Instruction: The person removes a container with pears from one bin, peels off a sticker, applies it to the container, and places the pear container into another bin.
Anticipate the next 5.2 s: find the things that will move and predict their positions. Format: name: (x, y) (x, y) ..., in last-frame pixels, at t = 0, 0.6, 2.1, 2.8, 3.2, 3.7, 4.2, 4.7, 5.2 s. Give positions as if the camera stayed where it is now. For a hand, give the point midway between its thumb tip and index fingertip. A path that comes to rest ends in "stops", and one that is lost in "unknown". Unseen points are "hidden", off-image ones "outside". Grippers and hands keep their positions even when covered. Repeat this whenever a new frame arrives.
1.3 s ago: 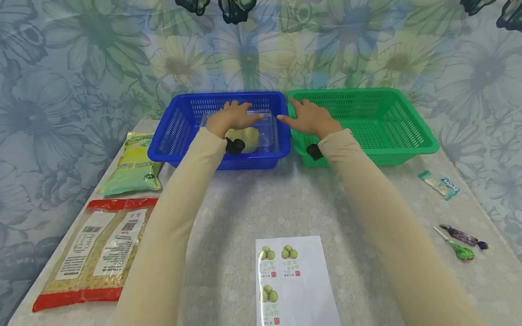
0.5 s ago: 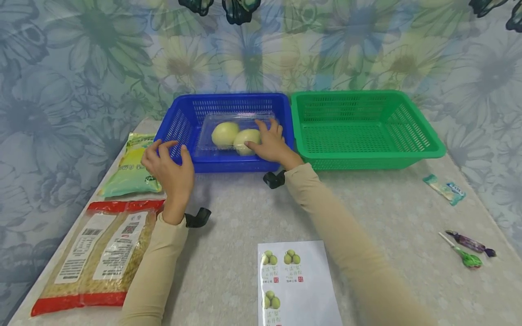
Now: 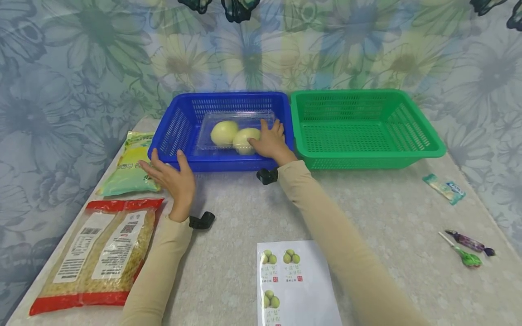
clear plastic container with two pears: (237, 135) (233, 135) (231, 131) (235, 121) (262, 155) (288, 201) (301, 199) stops
left hand: (160, 149) (161, 150) (162, 150) (162, 151) (163, 151) (163, 151) (163, 151) (162, 150) (186, 141)
right hand: (249, 128) (248, 128) (246, 120) (268, 109) (305, 145) (328, 193) (336, 192) (339, 189) (345, 203)

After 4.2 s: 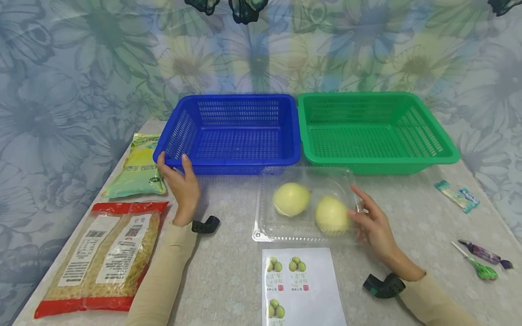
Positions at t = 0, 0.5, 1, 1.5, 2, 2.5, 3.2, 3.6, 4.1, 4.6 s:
left hand: (168, 153) (167, 153) (191, 145) (277, 263) (275, 268) (276, 268) (276, 268) (281, 269) (287, 270) (285, 267)
right hand: (345, 198) (348, 195) (354, 211) (298, 273) (287, 272) (286, 272) (286, 271) (288, 269) (287, 274) (288, 270)

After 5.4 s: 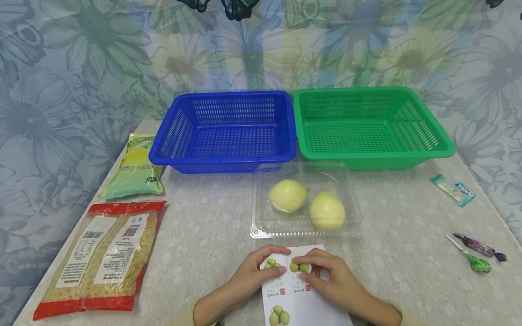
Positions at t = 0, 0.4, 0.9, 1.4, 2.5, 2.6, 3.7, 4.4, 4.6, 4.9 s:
pear label sticker: (301, 274) (302, 274) (306, 266) (314, 256) (311, 186) (308, 184) (303, 189) stops
left hand: (282, 261) (281, 262) (284, 264) (268, 251) (262, 207) unknown
right hand: (290, 269) (293, 268) (299, 261) (308, 253) (305, 182) (300, 180) (298, 187) (297, 191) stops

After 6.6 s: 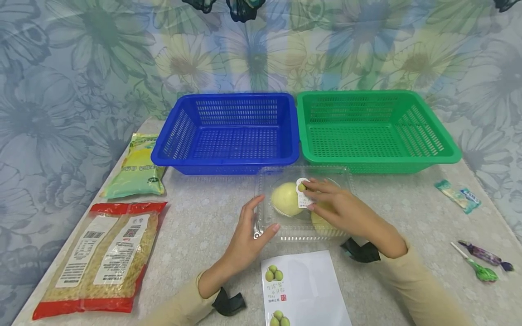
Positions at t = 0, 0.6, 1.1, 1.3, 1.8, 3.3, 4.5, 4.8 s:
clear plastic container with two pears: (307, 204) (307, 204) (307, 204) (307, 204) (307, 204) (353, 206) (368, 125) (360, 131)
pear label sticker: (305, 194) (305, 194) (305, 194) (305, 194) (307, 193) (352, 191) (367, 113) (360, 122)
right hand: (299, 199) (311, 213) (319, 196) (332, 187) (348, 200) (401, 201) (400, 115) (392, 121)

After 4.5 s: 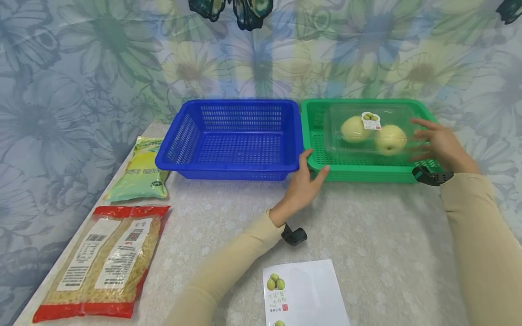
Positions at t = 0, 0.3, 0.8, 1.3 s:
clear plastic container with two pears: (372, 132) (364, 139) (357, 141) (356, 142)
pear label sticker: (371, 120) (364, 130) (359, 134) (357, 136)
right hand: (404, 123) (396, 129) (387, 138) (383, 138)

